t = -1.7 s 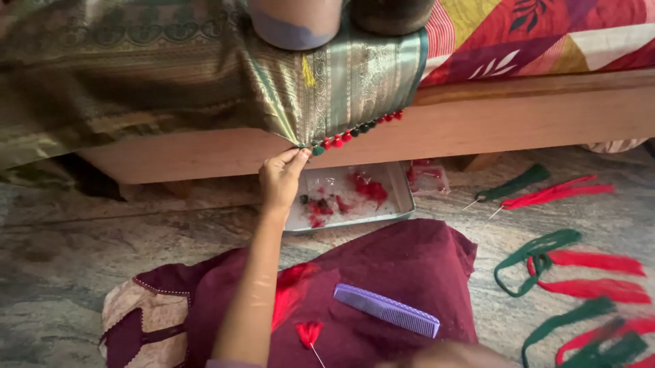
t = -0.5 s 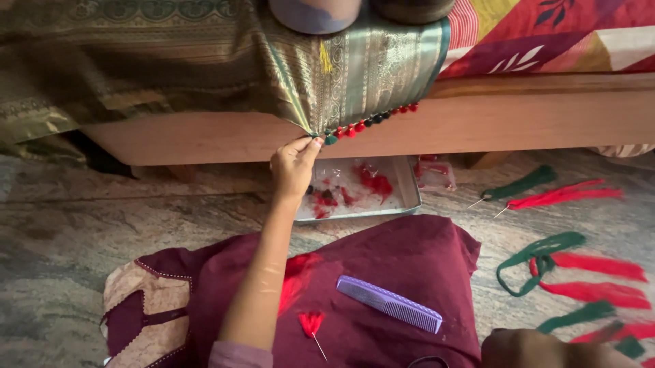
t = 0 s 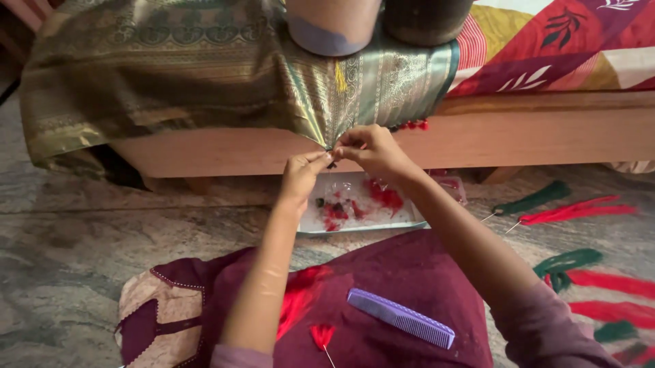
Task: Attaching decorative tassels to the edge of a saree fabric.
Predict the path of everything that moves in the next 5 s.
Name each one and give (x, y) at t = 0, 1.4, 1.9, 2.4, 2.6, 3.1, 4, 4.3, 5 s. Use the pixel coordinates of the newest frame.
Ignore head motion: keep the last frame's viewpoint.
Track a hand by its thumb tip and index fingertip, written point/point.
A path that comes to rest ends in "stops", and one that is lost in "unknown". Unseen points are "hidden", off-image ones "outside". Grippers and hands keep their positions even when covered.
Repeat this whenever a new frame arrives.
green and gold silk saree: (237, 72) (242, 71) (247, 69) (251, 66) (250, 66) (248, 73) (249, 69) (251, 68) (246, 64)
right hand: (338, 151)/(337, 148) (337, 151)/(328, 145) (359, 158)/(353, 153) (313, 135)/(316, 137) (328, 143)/(326, 140) (352, 157)/(348, 151) (347, 145)/(343, 143) (348, 161)/(345, 155) (351, 156)/(350, 148)

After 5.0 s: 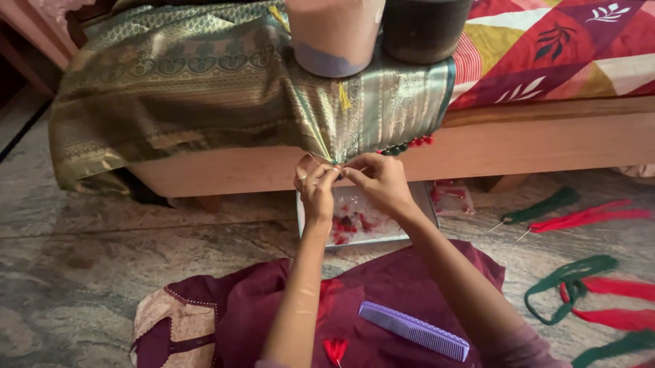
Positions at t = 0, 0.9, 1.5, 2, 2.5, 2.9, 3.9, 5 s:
green thread tassel: (339, 167) (347, 162) hidden hidden (350, 164) stops
green and gold silk saree: (246, 87) (258, 95) (258, 94) (259, 90) (259, 89) (257, 87) (257, 86) (255, 91)
left hand: (336, 169)/(341, 174) (350, 176)/(347, 169) (347, 164)/(348, 161) (348, 161)/(344, 162) (340, 156)/(337, 160) (352, 159)/(352, 158) (345, 148)/(343, 149) (344, 143)/(357, 153)
right hand: (348, 170)/(347, 163) (354, 162)/(351, 163) (356, 167)/(355, 165) (352, 167)/(353, 156) (360, 164)/(359, 164) (360, 161)/(361, 160) (357, 159)/(357, 153) (371, 150)/(371, 150)

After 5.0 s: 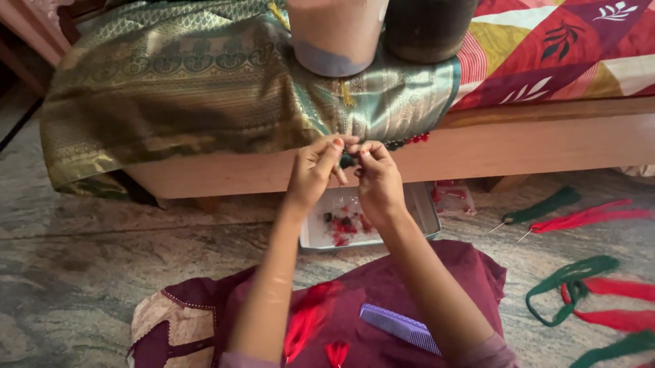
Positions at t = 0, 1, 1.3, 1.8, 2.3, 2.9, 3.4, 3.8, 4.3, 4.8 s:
large black-handled scissors: hidden hidden hidden outside outside (411, 335) (412, 251) (392, 241) (391, 232) (390, 232)
green thread tassel: (347, 160) (331, 163) (329, 159) (333, 160) (327, 163) stops
green and gold silk saree: (246, 89) (243, 83) (233, 83) (251, 87) (263, 96) (257, 88) (244, 91) (239, 93) stops
left hand: (338, 143)/(352, 153) (322, 159)/(318, 159) (325, 163)/(327, 165) (325, 167)/(327, 172) (317, 167)/(318, 173) (310, 162)/(314, 164) (309, 169)/(312, 171) (312, 172)/(315, 173) stops
right hand: (366, 149)/(366, 149) (339, 172)/(341, 172) (332, 176)/(336, 174) (388, 352)/(386, 347) outside outside (417, 298)/(415, 252) (403, 270)/(388, 228) (399, 261)/(389, 218) (397, 262)/(388, 218)

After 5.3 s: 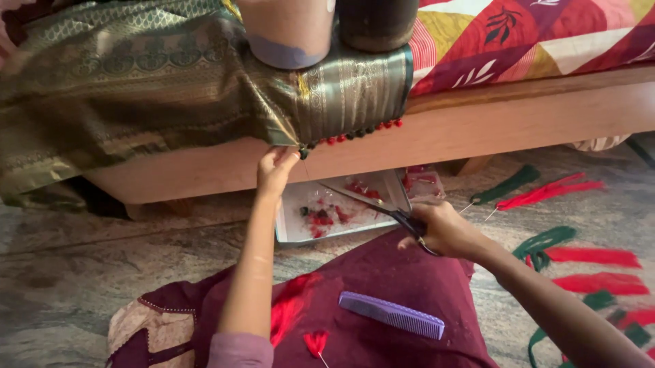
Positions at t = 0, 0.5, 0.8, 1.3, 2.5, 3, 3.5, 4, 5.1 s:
large black-handled scissors: (389, 212) (395, 175) (390, 161) (380, 152) (381, 143) (379, 144) (374, 144) stops
sewing needle: (307, 172) (312, 177) (303, 163) (305, 160) (298, 163) (297, 163) (300, 163) (301, 162) (305, 167)
green and gold silk saree: (203, 87) (207, 83) (207, 81) (205, 78) (205, 78) (204, 79) (203, 79) (204, 78) (214, 78)
left hand: (296, 154)/(293, 147) (310, 161)/(313, 159) (303, 172)/(308, 171) (306, 169)/(311, 170) (295, 171)/(301, 172) (296, 171)/(302, 171) (299, 171)/(305, 172) (299, 171)/(306, 172) (300, 177)/(305, 177)
right hand: (398, 247)/(412, 220) (422, 199)/(433, 187) (424, 179)/(423, 160) (428, 166)/(413, 145) (430, 160)/(413, 133) (432, 159)/(414, 137) (428, 160)/(410, 136) (422, 151)/(407, 130) (413, 151)/(398, 128)

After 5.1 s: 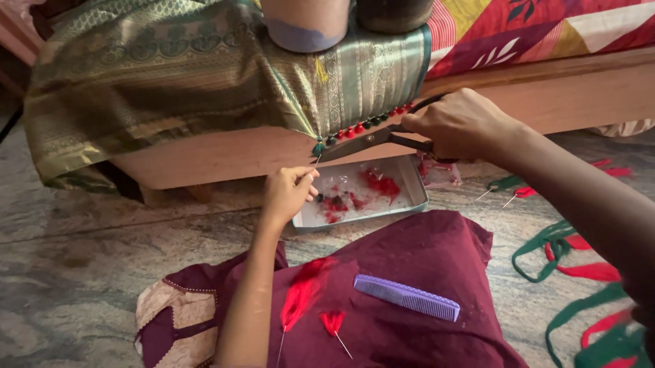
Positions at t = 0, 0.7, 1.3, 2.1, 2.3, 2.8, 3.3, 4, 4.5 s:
large black-handled scissors: (384, 137) (398, 330) (414, 364) hidden hidden hidden hidden hidden hidden
purple comb: (407, 297) (407, 297) (407, 297) (407, 297) (407, 297) (393, 175) (374, 146) (420, 292) (412, 290)
green and gold silk saree: (225, 75) (228, 100) (228, 100) (228, 100) (228, 100) (229, 86) (221, 82) (221, 80) (213, 77)
left hand: (311, 174)/(316, 173) (300, 196)/(307, 197) (363, 281)/(366, 280) (313, 232)/(313, 215) (307, 159)/(295, 139) (325, 140)/(330, 144) (321, 144)/(329, 149) (320, 147)/(326, 152) (313, 141)/(320, 144)
right hand: (427, 147)/(411, 123) (426, 353)/(421, 325) (393, 287)/(379, 267) (453, 181)/(449, 175) (412, 246)/(409, 237) (380, 192)/(363, 180) (364, 172)/(348, 156) (414, 301)/(408, 298) (435, 356)/(443, 355)

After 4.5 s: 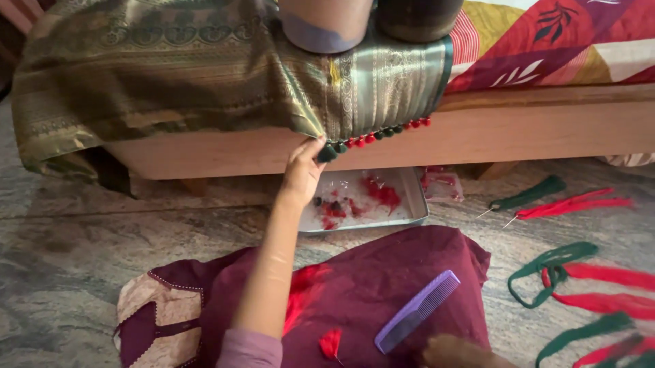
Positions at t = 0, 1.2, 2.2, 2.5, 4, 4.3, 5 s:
left hand: (324, 140)/(330, 144) (323, 152)/(334, 156) (325, 157)/(335, 158) (325, 157)/(334, 158) (306, 170)/(307, 166) (308, 161)/(300, 162) (328, 138)/(331, 138)
right hand: (427, 364)/(435, 363) (431, 201)/(445, 176) (421, 193)/(440, 172) (422, 195)/(439, 173) outside/(437, 363) unknown

